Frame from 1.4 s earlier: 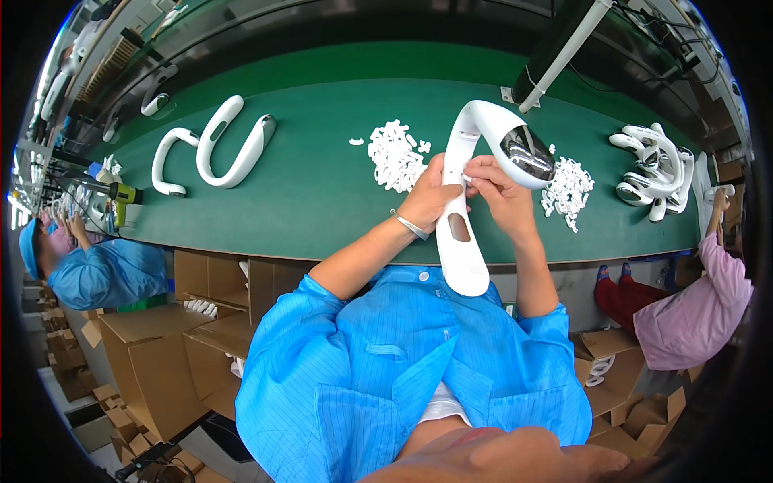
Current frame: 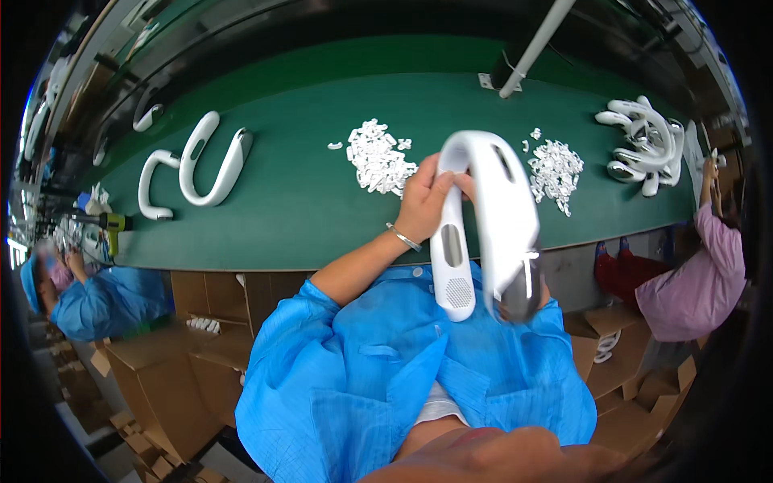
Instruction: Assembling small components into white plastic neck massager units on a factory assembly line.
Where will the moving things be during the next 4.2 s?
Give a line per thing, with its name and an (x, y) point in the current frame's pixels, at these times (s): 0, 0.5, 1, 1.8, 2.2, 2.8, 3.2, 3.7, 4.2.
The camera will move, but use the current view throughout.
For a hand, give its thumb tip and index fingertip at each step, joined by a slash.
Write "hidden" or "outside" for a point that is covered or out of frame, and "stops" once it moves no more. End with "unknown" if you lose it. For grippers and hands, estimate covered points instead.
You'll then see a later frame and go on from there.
white U-shaped neck massager: (465, 145) (473, 142) (500, 152) (490, 177) (481, 170) (489, 181) (494, 185) (505, 181) (632, 190)
small white plastic cap: hidden (517, 141) (499, 141) (487, 159) (498, 176) (483, 161) hidden hidden hidden
left hand: (449, 179)/(452, 158) (471, 168)/(469, 162) (495, 174)/(490, 151) (483, 168)/(481, 150) (477, 164)/(472, 142) (485, 168)/(485, 148) (485, 168)/(489, 158) (491, 166)/(493, 160) (609, 160)/(600, 137)
right hand: (468, 183)/(463, 179) (521, 147)/(525, 140) (511, 149)/(507, 143) (497, 167)/(494, 157) (502, 184)/(497, 169) (494, 169)/(493, 162) (497, 171)/(502, 164) (499, 170)/(496, 162) (608, 205)/(598, 192)

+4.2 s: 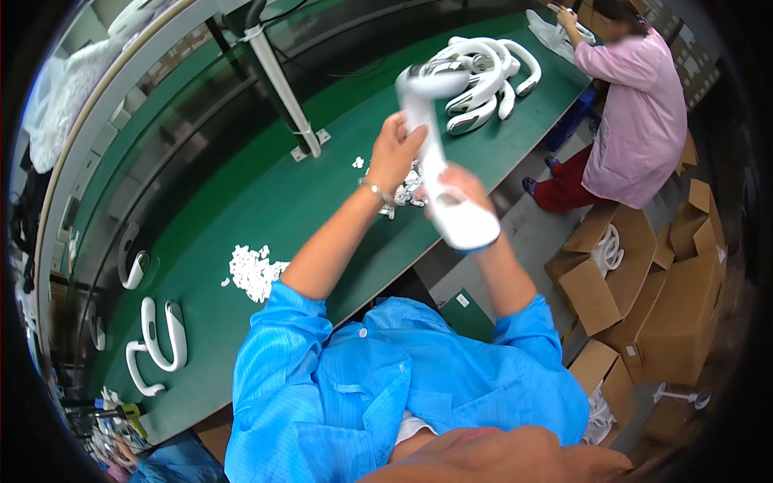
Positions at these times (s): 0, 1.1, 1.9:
white U-shaped neck massager: (429, 151) (527, 57) (463, 52)
white U-shaped neck massager: (133, 274) (148, 257) (163, 240)
left hand: (419, 136)/(405, 122) (140, 264)/(135, 276) (160, 244)/(160, 249)
right hand: (448, 174)/(435, 169) (555, 80)/(556, 80) (378, 162)/(376, 159)

